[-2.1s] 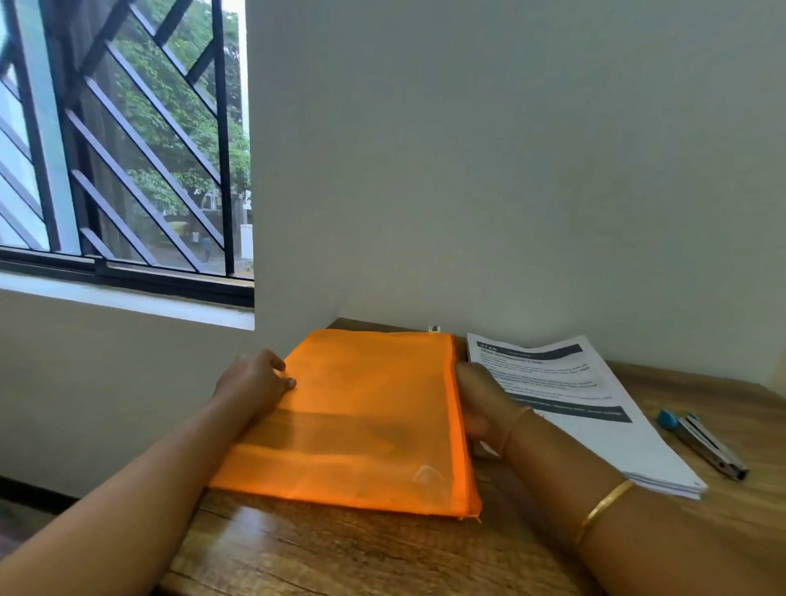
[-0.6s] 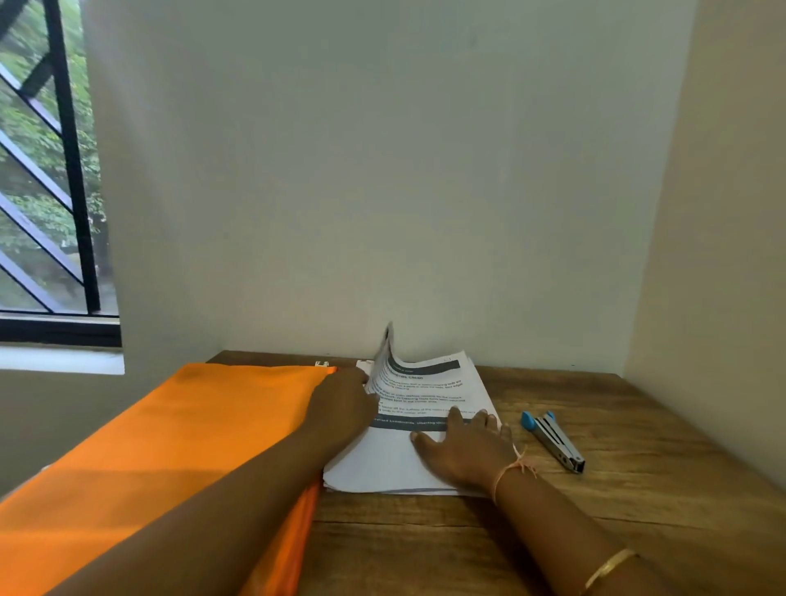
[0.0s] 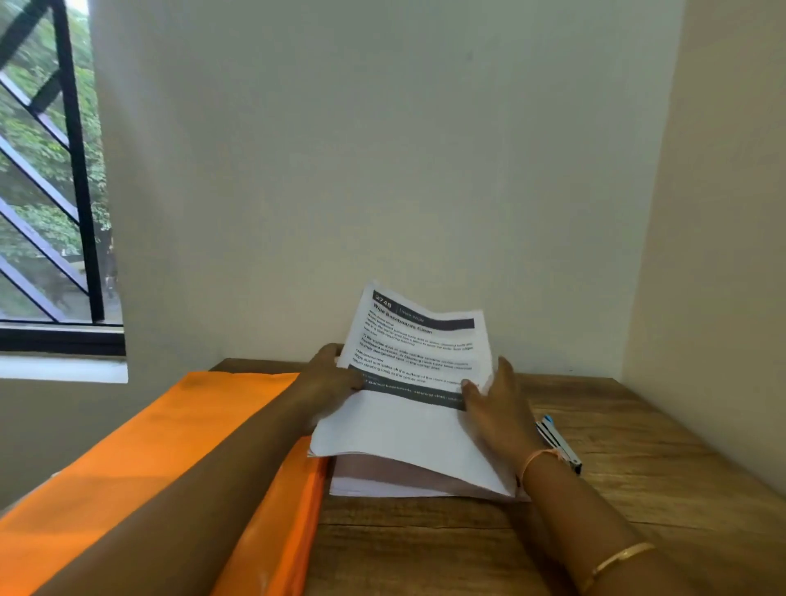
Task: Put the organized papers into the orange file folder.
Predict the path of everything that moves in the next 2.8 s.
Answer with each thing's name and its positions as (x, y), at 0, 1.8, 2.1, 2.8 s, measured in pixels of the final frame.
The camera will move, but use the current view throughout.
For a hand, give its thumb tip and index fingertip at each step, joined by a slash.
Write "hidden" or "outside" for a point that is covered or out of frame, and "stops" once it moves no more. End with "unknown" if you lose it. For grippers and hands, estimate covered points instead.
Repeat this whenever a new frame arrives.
orange zip file folder: (172, 467) (173, 467) (177, 479) (172, 487)
paper stack with dark printed bands: (415, 387) hidden (428, 423) (336, 431)
left hand: (368, 377)/(357, 350) (298, 443)/(279, 436) (290, 404)/(281, 401) (266, 386)/(274, 372)

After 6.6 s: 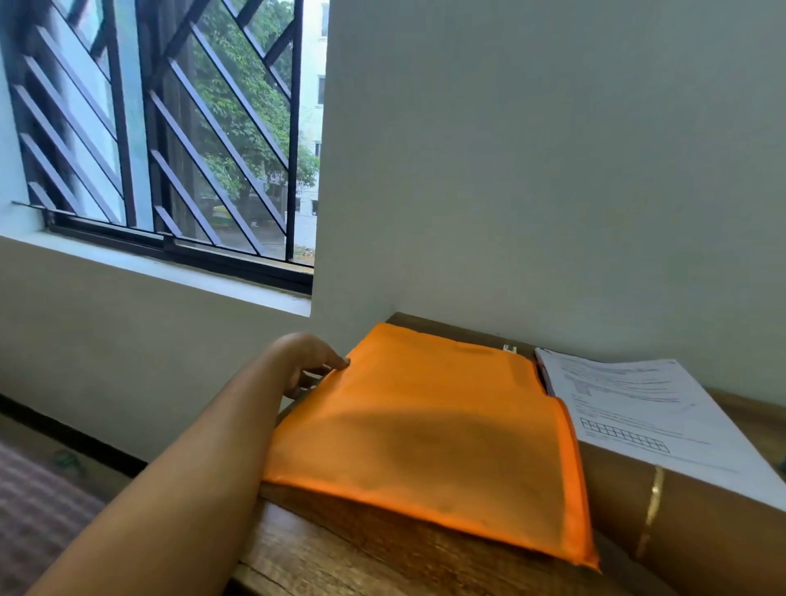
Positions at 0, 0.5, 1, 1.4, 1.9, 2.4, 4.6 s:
orange zip file folder: hidden hidden (427, 420) (427, 420) (427, 420) (427, 420) (432, 447)
paper stack with printed grid: (645, 418) (645, 418) (645, 418) (644, 436) (640, 400) (691, 325) (635, 475)

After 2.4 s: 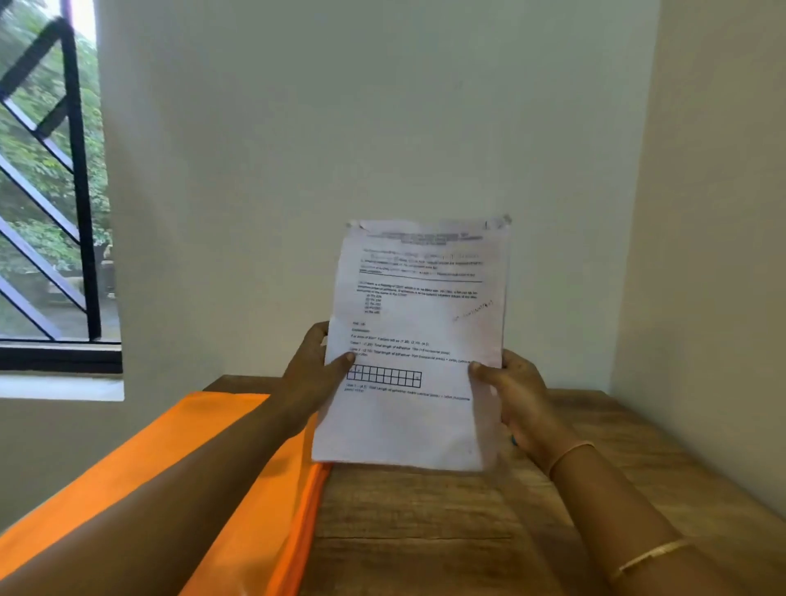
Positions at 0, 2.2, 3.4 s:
orange zip file folder: (178, 485) (186, 517) (200, 506)
paper stack with printed grid: (415, 344) (378, 482) (331, 455)
left hand: (357, 350)/(347, 326) (260, 445)/(268, 423) (291, 481)/(289, 455)
right hand: (471, 367)/(465, 354) (450, 484)/(446, 489) (356, 451)/(349, 437)

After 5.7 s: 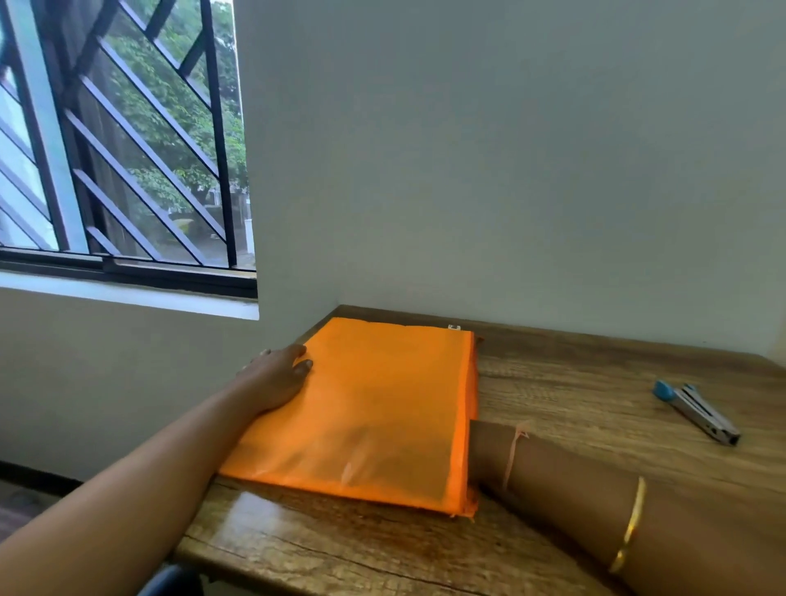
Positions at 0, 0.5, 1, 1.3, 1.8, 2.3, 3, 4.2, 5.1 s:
orange zip file folder: (368, 406) (351, 397) (333, 389) (348, 381) (385, 370) (386, 378) (402, 363) (407, 378) (402, 389)

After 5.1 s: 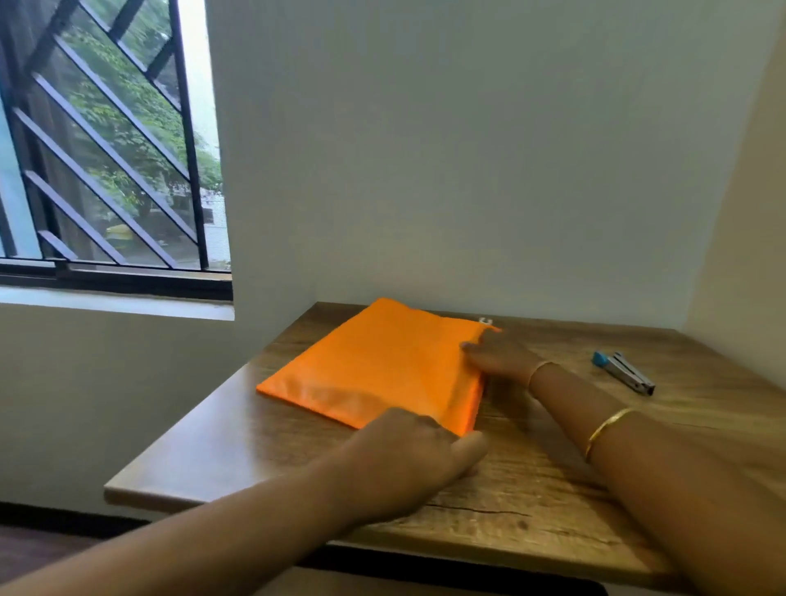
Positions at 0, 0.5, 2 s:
orange zip file folder: (387, 366) (429, 378) (433, 377)
left hand: (464, 472)/(455, 461) (431, 364)/(409, 341) (434, 363)/(404, 337)
right hand: (461, 344)/(478, 353) (469, 373)/(487, 352) (436, 368)/(449, 349)

